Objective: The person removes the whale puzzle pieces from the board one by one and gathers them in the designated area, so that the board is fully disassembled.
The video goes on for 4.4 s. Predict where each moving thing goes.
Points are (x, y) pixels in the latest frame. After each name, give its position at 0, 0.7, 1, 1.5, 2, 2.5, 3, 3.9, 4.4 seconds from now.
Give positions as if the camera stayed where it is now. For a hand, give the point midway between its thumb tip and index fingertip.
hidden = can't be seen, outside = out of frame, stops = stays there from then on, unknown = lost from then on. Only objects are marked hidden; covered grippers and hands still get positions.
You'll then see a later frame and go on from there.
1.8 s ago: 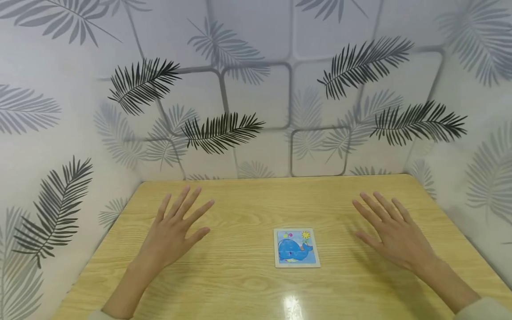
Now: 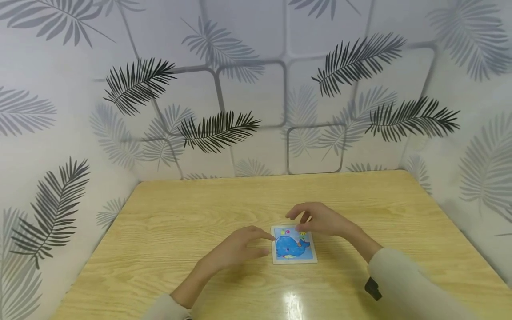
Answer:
left hand: (272, 237) (282, 246) stops
right hand: (290, 219) (281, 225) (280, 226) (280, 224) (283, 225) (281, 225) (282, 225) (281, 227) (284, 229)

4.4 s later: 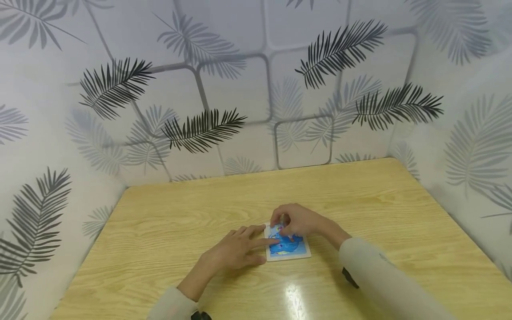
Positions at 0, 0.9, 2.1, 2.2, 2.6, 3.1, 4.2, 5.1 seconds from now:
light blue corner puzzle piece: (278, 228) (309, 224) (323, 228) stops
puzzle piece with pink spot: hidden (283, 229) (283, 229) (283, 229) (283, 229) (284, 227) (303, 222) (343, 220)
right hand: (276, 225) (307, 218) (308, 219) (301, 220) (282, 222) (281, 224) (301, 217) (339, 216)

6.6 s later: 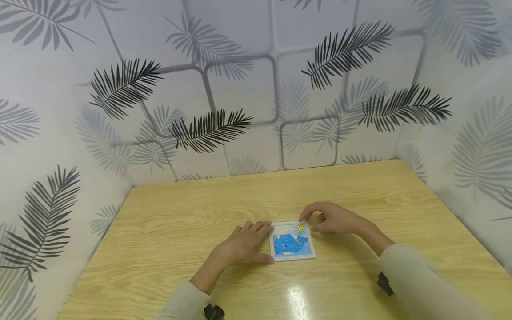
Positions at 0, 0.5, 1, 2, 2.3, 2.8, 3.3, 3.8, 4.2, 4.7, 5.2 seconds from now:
puzzle piece with yellow sun: (301, 228) (301, 228) (302, 227) (341, 214) (354, 215) (369, 221) stops
right hand: (304, 220) (298, 227) (298, 226) (336, 209) (349, 211) (362, 215) (364, 218) (350, 212) (320, 213) (291, 224) (279, 233)

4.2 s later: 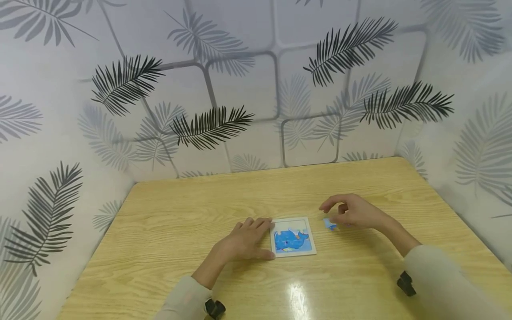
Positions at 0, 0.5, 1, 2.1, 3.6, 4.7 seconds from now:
blue whale head puzzle piece: (281, 237) (281, 237) (281, 237) (285, 233) (334, 235) (336, 239)
right hand: (321, 210) (292, 221) (280, 230) (285, 227) (329, 230) (314, 224)

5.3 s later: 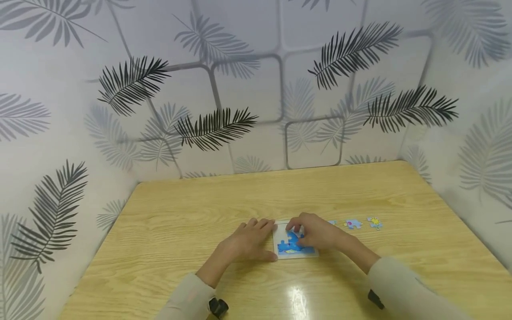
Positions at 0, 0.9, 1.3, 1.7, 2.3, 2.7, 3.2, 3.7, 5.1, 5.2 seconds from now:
blue whale body puzzle piece: (294, 237) (294, 234) (307, 231) (323, 230) (357, 239) (360, 240) stops
blue whale tail puzzle piece: (306, 238) (306, 238) (306, 238) (306, 238) (306, 238) (306, 238) (306, 238) (306, 238) (327, 229) (331, 229)
right hand: (290, 232) (292, 228) (307, 224) (320, 224) (350, 231) (353, 233) (342, 226) (309, 228) (324, 223) (328, 223)

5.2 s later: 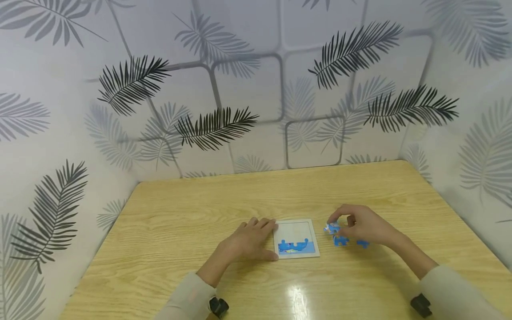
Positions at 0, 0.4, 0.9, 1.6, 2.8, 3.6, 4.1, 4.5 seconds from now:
blue whale tail puzzle piece: (332, 228) (354, 229) (379, 236) (384, 239) stops
right hand: (329, 222) (348, 223) (371, 230) (376, 234) (298, 229) (283, 244) stops

